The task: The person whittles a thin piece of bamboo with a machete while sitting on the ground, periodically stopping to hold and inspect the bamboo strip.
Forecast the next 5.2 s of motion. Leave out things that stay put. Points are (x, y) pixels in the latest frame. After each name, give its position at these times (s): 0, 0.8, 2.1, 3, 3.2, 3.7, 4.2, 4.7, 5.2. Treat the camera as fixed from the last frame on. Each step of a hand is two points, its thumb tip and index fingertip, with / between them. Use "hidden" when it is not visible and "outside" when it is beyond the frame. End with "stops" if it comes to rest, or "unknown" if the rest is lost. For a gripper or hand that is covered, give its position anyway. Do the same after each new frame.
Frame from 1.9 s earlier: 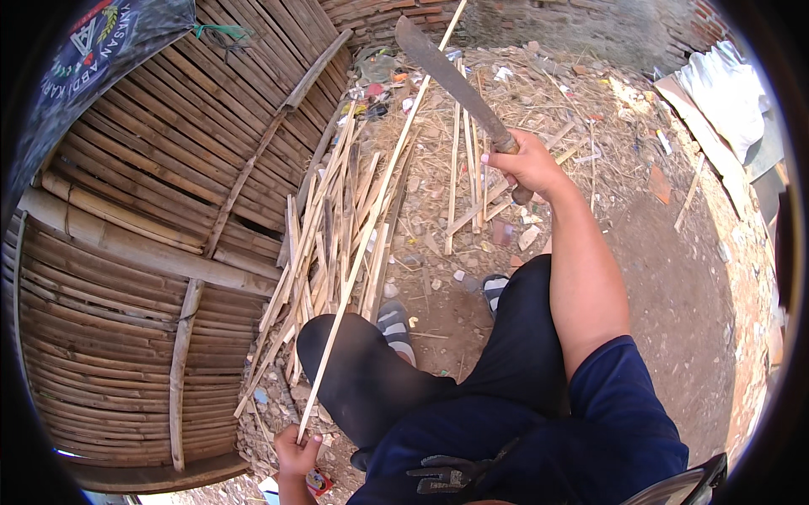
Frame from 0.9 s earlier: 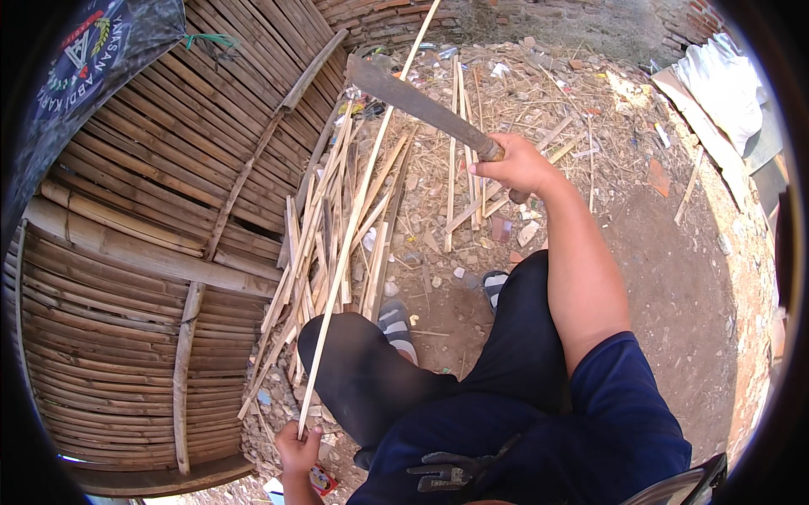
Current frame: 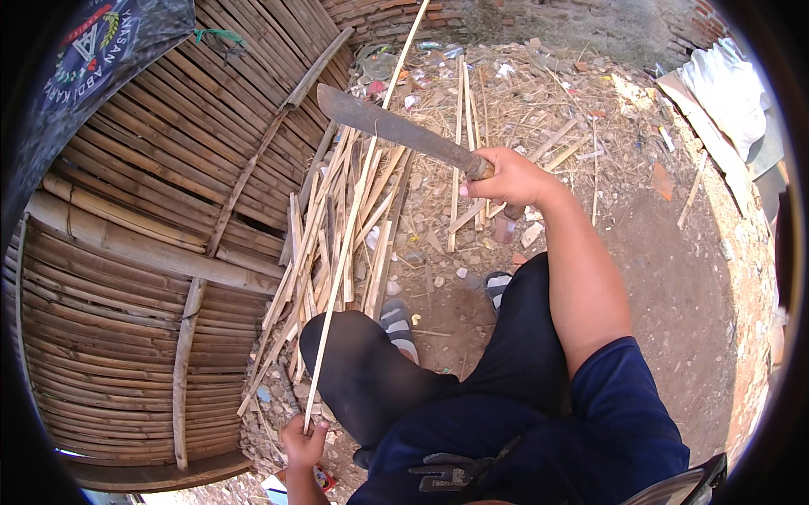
machete with wooden handle: (415, 136) (409, 144) (422, 120) (430, 117) (417, 140) (438, 108) (422, 120) (401, 160) (399, 166)
left hand: (325, 422)/(314, 434) (327, 419)/(315, 431) (325, 414)/(312, 427) (314, 409)/(306, 418) (316, 411)/(308, 420) (325, 413)/(315, 424) (331, 413)/(320, 424) stops
right hand: (464, 193)/(463, 176) (463, 193)/(468, 180) (471, 179)/(477, 167) (475, 182)/(479, 167) (474, 188)/(477, 171) (477, 175)/(480, 162) (474, 182)/(474, 162) (467, 191)/(467, 175) (467, 199)/(469, 182)

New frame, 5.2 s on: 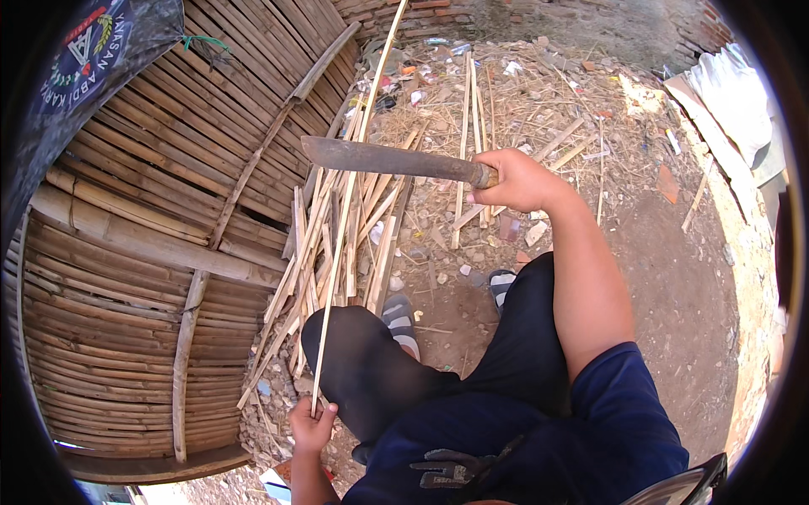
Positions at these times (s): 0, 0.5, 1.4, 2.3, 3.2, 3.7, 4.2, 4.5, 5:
machete with wooden handle: (404, 162) (430, 123) (406, 143) (437, 110) (528, 52) (441, 114) (409, 152) (378, 261) (380, 241)
long pale bamboo strip: (346, 202) (353, 201) (360, 203) (381, 210) (408, 197) (356, 209) (410, 215) (400, 217) (390, 212)
left hand: (334, 404)/(320, 417) (332, 407)/(319, 419) (320, 423)/(308, 434) (304, 429)/(292, 438) (319, 410)/(308, 416) (353, 415)/(341, 421) (368, 419)/(346, 424) stops
right hand: (473, 196)/(475, 179) (483, 180)/(487, 166) (474, 161)/(482, 148) (494, 149)/(499, 135) (519, 124)/(529, 128) (474, 159)/(485, 147) (468, 181)/(478, 167) (449, 231)/(450, 216) (451, 225)/(455, 210)

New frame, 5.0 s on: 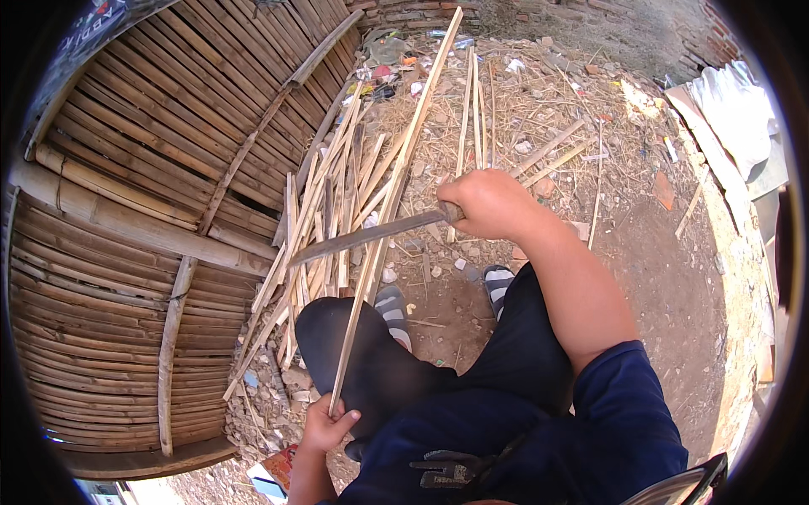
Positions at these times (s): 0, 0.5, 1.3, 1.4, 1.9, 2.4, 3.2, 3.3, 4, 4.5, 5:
machete with wooden handle: (382, 231) (402, 169) (496, 95) (525, 94) (424, 123) (430, 100) (401, 161) (365, 261) (394, 167) (362, 264) (363, 269)
long pale bamboo strip: (389, 202) (399, 209) (422, 239) (429, 241) (369, 189) (369, 176) (387, 177) (374, 178) (392, 183) stops
left hand: (359, 414)/(339, 418) (346, 427)/(322, 433) (339, 449)/(311, 453) (338, 451)/(311, 455) (358, 416)/(334, 421) (365, 390)/(342, 395) (372, 384)/(349, 389) stops
right hand: (456, 217)/(460, 202) (473, 185)/(477, 170) (523, 141)/(532, 126) (535, 134)/(546, 120) (478, 180)/(481, 160) (463, 172)/(475, 153) (460, 210)/(460, 181) (441, 254)/(438, 224) (457, 213)/(460, 190) (442, 243)/(441, 224) (443, 244)/(441, 225)

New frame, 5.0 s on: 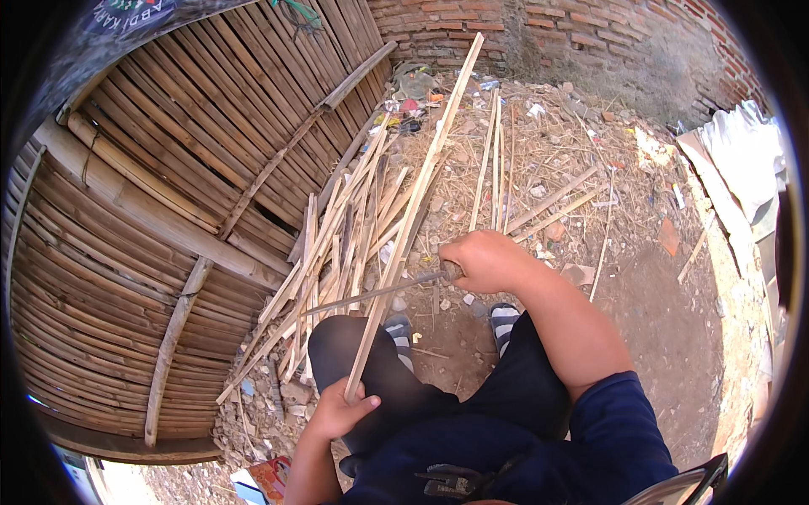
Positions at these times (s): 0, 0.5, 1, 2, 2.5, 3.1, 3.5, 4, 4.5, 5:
machete with wooden handle: (383, 292) (386, 266) (439, 178) (379, 311) (388, 284) (416, 215) (376, 312) (380, 311) (431, 184) (397, 218)
long pale bamboo strip: (412, 211) (410, 212) (427, 218) (407, 209) (409, 212) (415, 214) (411, 215) stops
right hand: (459, 275)/(459, 258) (459, 275)/(462, 254) (487, 231)/(497, 213) (448, 300)/(445, 281) (458, 290)/(458, 268) (471, 253)/(479, 233) (442, 299)/(441, 279) (443, 304)/(443, 283) (473, 232)/(480, 212) (455, 252)/(460, 232)

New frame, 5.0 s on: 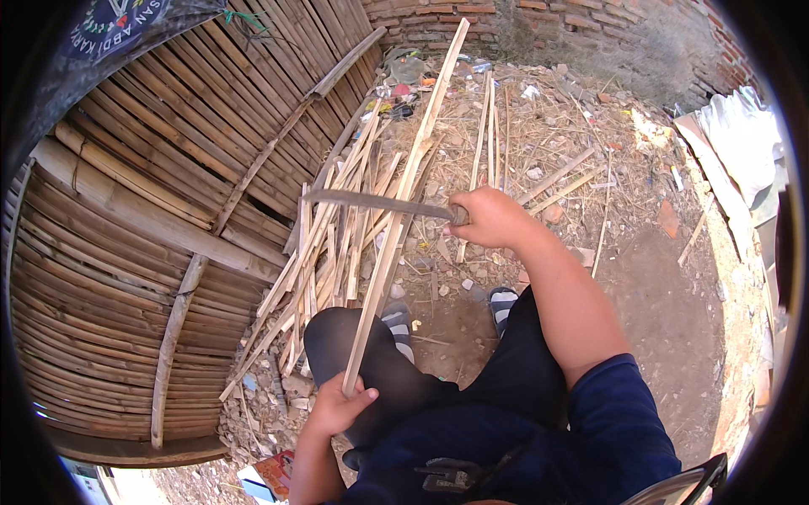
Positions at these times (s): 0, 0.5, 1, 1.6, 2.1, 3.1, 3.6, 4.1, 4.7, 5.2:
machete with wooden handle: (389, 205) (374, 303) (424, 172) (420, 199) (379, 281) (411, 191) (433, 154) (380, 296) (379, 294) (441, 150)
long pale bamboo strip: (402, 202) (412, 205) (406, 200) (423, 206) (411, 198) (403, 199) (407, 199) (413, 198) (414, 202) (423, 201)
left hand: (375, 392)/(360, 394) (376, 392)/(360, 393) (377, 390)/(362, 390) (392, 388)/(373, 391) (377, 391)/(361, 393) (376, 388)/(362, 391) (377, 391)/(362, 390) stops
right hand: (450, 237)/(455, 217) (440, 292)/(439, 269) (475, 222)/(482, 203) (473, 236)/(479, 214) (443, 273)/(442, 251) (467, 227)/(473, 205) (474, 204)/(486, 190) (444, 273)/(448, 253) (446, 281)/(449, 259) (483, 200)/(492, 183)

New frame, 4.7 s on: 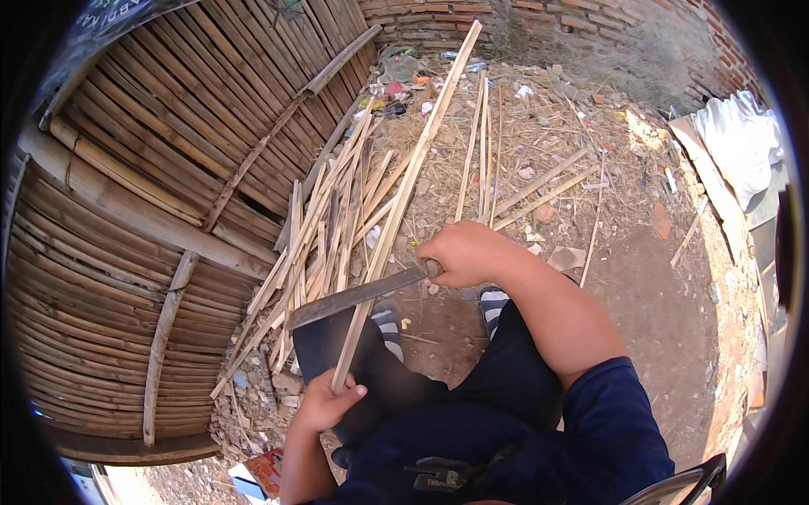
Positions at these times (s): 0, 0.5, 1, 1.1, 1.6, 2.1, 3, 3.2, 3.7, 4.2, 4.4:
machete with wooden handle: (367, 292) (430, 147) (410, 167) (439, 132) (366, 304) (417, 169) (378, 234) (361, 304) (408, 172) (429, 142) (386, 175)
right hand: (433, 279)/(437, 257) (471, 198)/(481, 181) (453, 212)/(464, 197) (467, 191)/(480, 178) (427, 285)/(431, 262) (468, 216)/(475, 193) (441, 256)/(443, 231) (426, 288)/(423, 265) (452, 218)/(465, 200) (455, 203)/(470, 190) (435, 222)/(447, 201)

